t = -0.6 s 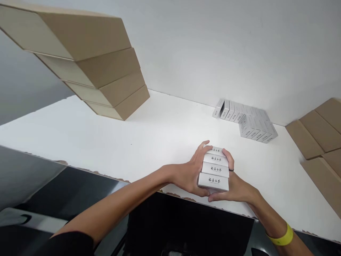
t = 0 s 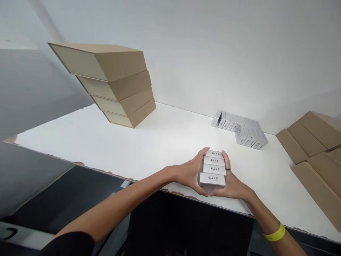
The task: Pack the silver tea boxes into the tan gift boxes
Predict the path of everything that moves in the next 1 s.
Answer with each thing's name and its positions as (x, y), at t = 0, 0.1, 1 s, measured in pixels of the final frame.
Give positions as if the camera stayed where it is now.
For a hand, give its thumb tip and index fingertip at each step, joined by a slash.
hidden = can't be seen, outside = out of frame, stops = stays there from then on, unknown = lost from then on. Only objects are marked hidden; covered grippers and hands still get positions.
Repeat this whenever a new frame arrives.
stack of four silver tea boxes: (214, 169) (214, 169) (187, 138)
left hand: (206, 202)/(210, 146) (205, 202)/(210, 147) (182, 155)/(184, 118)
right hand: (209, 197)/(223, 150) (209, 196)/(225, 150) (188, 154)/(198, 121)

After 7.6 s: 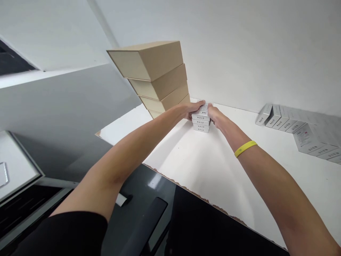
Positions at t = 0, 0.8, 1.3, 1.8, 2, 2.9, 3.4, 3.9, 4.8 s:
silver tea box: hidden hidden hidden hidden hidden hidden hidden (313, 144) (290, 226)
silver tea box: hidden hidden hidden hidden hidden hidden hidden (320, 148) (282, 204)
silver tea box: hidden hidden hidden hidden hidden hidden hidden (329, 153) (277, 188)
silver tea box: hidden hidden hidden hidden hidden hidden hidden (335, 158) (274, 176)
left hand: (205, 101)/(203, 111) (211, 94)/(204, 94) (274, 127)/(261, 111) (280, 122)/(263, 111) (308, 151)/(300, 127) (319, 147)/(298, 124) outside/(314, 131) (321, 165)/(302, 137) (273, 238)/(279, 212)

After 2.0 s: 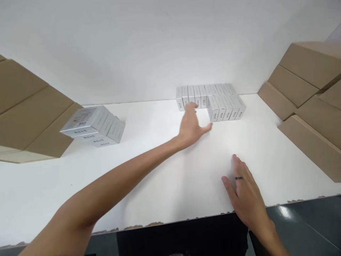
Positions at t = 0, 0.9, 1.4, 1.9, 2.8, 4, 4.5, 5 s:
silver tea box: hidden hidden hidden (212, 114) (206, 200) (201, 198) (204, 204) (207, 206)
silver tea box: hidden hidden hidden (217, 115) (201, 180) (200, 179) (201, 184) (201, 187)
silver tea box: hidden hidden hidden (220, 119) (174, 179) (174, 179) (179, 182) (181, 183)
silver tea box: hidden hidden hidden (225, 121) (169, 169) (169, 169) (169, 169) (174, 166)
left hand: (210, 124)/(198, 105) (222, 115)/(201, 102) (238, 110)/(215, 103) (221, 131)/(203, 113) (176, 232)/(152, 217) (175, 234)/(145, 223) (182, 235)/(137, 223) (174, 250)/(148, 184)
right hand: (224, 180)/(235, 156) (225, 179)/(237, 156) (226, 177)/(236, 156) (226, 177)/(236, 157) (196, 226)/(194, 201) (190, 221)/(194, 194) (183, 227)/(200, 181) (187, 235)/(195, 165)

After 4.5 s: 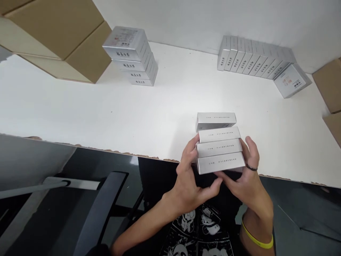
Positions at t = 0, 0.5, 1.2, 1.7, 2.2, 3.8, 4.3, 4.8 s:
tan gift box: hidden hidden hidden hidden hidden hidden (274, 124) (228, 125)
silver tea box: (221, 164) (221, 166) (220, 138) (224, 137) (215, 72) (177, 57) stops
silver tea box: (220, 148) (218, 151) (222, 129) (224, 127) (209, 74) (177, 77) stops
silver tea box: (219, 134) (215, 137) (221, 117) (223, 115) (199, 73) (178, 87) stops
silver tea box: (216, 119) (216, 119) (220, 107) (222, 105) (191, 78) (179, 94) stops
left hand: (217, 174)/(200, 148) (210, 182)/(202, 122) (208, 159)/(218, 104) (207, 158)/(220, 104) (171, 174)/(126, 130) unknown
right hand: (218, 169)/(249, 136) (221, 176)/(244, 122) (222, 160)/(229, 103) (221, 152)/(230, 105) (208, 95)/(209, 48) unknown

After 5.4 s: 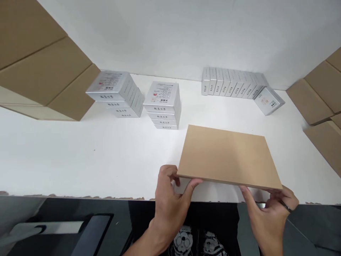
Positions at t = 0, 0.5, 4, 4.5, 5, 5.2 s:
tan gift box: (228, 158) (229, 161) (234, 153) stops
silver tea box: (161, 96) (161, 96) (219, 167) (207, 159) (207, 159) hidden
silver tea box: (162, 114) (162, 114) (162, 114) (164, 104) (138, 88) (236, 154)
left hand: (195, 174)/(181, 172) (194, 174)/(181, 177) (234, 170)/(224, 166) (176, 116)/(148, 97) (172, 80)/(152, 46) (232, 171)/(237, 152)

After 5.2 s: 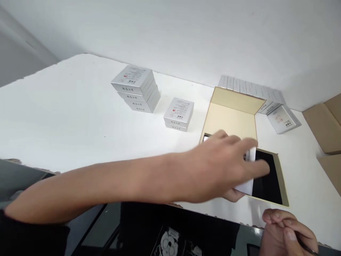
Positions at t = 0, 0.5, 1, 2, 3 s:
silver tea box: (245, 171) (225, 175) (215, 169) stops
silver tea box: (179, 112) (179, 112) (182, 111) (256, 184) hidden
silver tea box: (176, 127) (176, 127) (176, 127) (176, 127) (243, 155)
left hand: (239, 189)/(247, 169) (222, 201)/(236, 163) (185, 125)/(169, 107) (253, 152)/(247, 134) (288, 200)/(289, 170)
right hand: (285, 225)/(285, 226) (288, 226)/(289, 230) (283, 225)/(285, 227) (292, 233)/(293, 238) (300, 243)/(300, 246)

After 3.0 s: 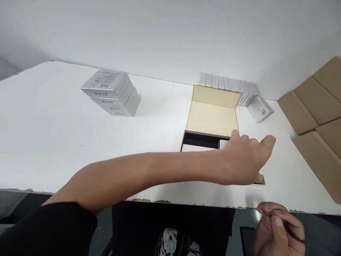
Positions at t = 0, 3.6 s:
tan gift box: (216, 144) (224, 153)
silver tea box: (226, 146) (240, 166)
right hand: (274, 213)/(275, 216) (195, 100)/(193, 93)

